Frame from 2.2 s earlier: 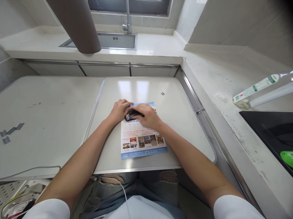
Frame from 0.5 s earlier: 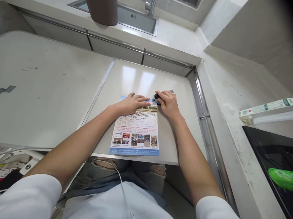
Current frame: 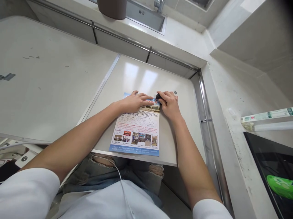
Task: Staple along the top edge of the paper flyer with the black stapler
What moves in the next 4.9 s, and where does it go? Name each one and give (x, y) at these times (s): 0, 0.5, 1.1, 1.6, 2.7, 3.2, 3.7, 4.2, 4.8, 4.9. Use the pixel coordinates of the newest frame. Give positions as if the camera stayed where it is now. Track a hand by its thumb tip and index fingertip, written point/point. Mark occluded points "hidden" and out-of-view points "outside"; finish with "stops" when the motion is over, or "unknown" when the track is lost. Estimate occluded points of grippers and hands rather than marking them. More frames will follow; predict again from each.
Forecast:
black stapler: (163, 97) (162, 97) (162, 97) (163, 100) (142, 110) (166, 112) (167, 113) (156, 108) (118, 97) (121, 97)
paper flyer: (137, 124) (137, 124) (137, 124) (137, 124) (144, 125) (166, 123) (166, 123) (156, 118) (119, 110) (121, 111)
small staple strips: (175, 92) (175, 92) (175, 92) (175, 92) (175, 92) (175, 92) (175, 92) (156, 84) (129, 73) (130, 74)
left hand: (139, 105)/(155, 105) (140, 105)/(155, 105) (139, 105)/(155, 105) (138, 105)/(154, 105) (123, 82)/(128, 82) (124, 84)/(129, 85) (123, 84)/(128, 84) (120, 80)/(125, 80) (103, 71)/(106, 70) (104, 72)/(107, 70)
right hand: (161, 99)/(156, 93) (160, 99)/(155, 94) (160, 100)/(155, 94) (157, 101)/(153, 98) (145, 115)/(144, 112) (165, 116)/(166, 113) (178, 93)/(177, 96) (161, 92)/(165, 87) (126, 76)/(132, 68) (132, 75)/(135, 68)

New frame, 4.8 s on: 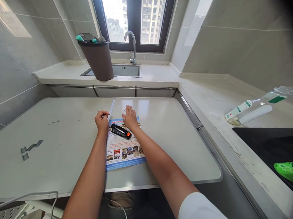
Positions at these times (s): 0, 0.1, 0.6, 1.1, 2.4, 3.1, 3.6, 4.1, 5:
green plastic bottle: (285, 171) (285, 171) (285, 171) (285, 171) (156, 197) (156, 190) (154, 190) (159, 192) (156, 202)
left hand: (107, 116)/(109, 115) (108, 116)/(110, 115) (109, 117)/(110, 115) (110, 117)/(112, 115) (162, 189)/(166, 192) (151, 187)/(159, 188) (152, 191)/(159, 192) (158, 197)/(163, 190) (144, 169)/(163, 185)
right hand: (124, 114)/(127, 106) (128, 111)/(129, 106) (135, 124)/(132, 123) (225, 138)/(222, 133) (157, 206)/(151, 188) unknown

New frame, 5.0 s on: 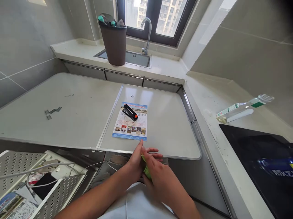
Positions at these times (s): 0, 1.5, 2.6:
green plastic bottle: (147, 168) (150, 166) (156, 157)
left hand: (144, 139)/(156, 151) (149, 146)/(160, 150) (153, 150)/(155, 152)
right hand: (147, 173)/(142, 149) (147, 176)/(144, 155) (151, 163)/(150, 142)

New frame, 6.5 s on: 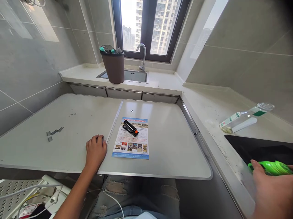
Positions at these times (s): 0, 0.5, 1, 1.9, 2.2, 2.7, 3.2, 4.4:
black stapler: (130, 128) (130, 128) (129, 128) (143, 130) stops
paper flyer: (132, 137) (132, 137) (132, 137) (146, 140) (146, 141) stops
left hand: (103, 141)/(102, 137) (103, 141)/(102, 137) (103, 141)/(102, 137) (129, 139)/(130, 132) (134, 137)/(136, 131) (133, 136)/(135, 131) (133, 135)/(135, 131) (133, 133)/(130, 124)

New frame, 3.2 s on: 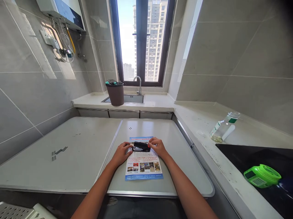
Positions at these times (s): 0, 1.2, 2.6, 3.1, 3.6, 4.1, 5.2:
left hand: (132, 151)/(133, 147) (131, 148)/(129, 140) (128, 139)/(127, 136) (136, 145)/(136, 140) (136, 145)/(136, 145) (135, 144)/(135, 144) (129, 139)/(129, 143)
right hand: (149, 143)/(149, 148) (141, 150)/(141, 141) (143, 151)/(144, 146) (140, 151)/(138, 146) (140, 151)/(136, 146) (140, 151)/(137, 148) (161, 140)/(160, 138)

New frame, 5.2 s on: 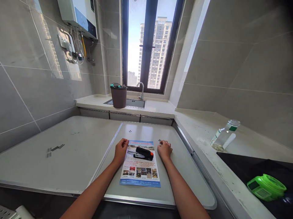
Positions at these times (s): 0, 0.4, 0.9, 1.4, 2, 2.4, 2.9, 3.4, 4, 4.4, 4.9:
left hand: (129, 140)/(129, 145) (128, 140)/(126, 141) (130, 135)/(133, 130) (123, 141)/(125, 142) (129, 142)/(131, 141) (134, 150)/(134, 151) (133, 148)/(133, 150) (133, 147)/(136, 147) (135, 151)/(135, 152) (135, 153)/(134, 153) (134, 153)/(134, 154)
right hand: (161, 145)/(160, 143) (160, 145)/(158, 142) (159, 145)/(158, 144) (159, 145)/(156, 143) (146, 147)/(144, 144) (141, 157)/(140, 149) (141, 156)/(141, 152) stops

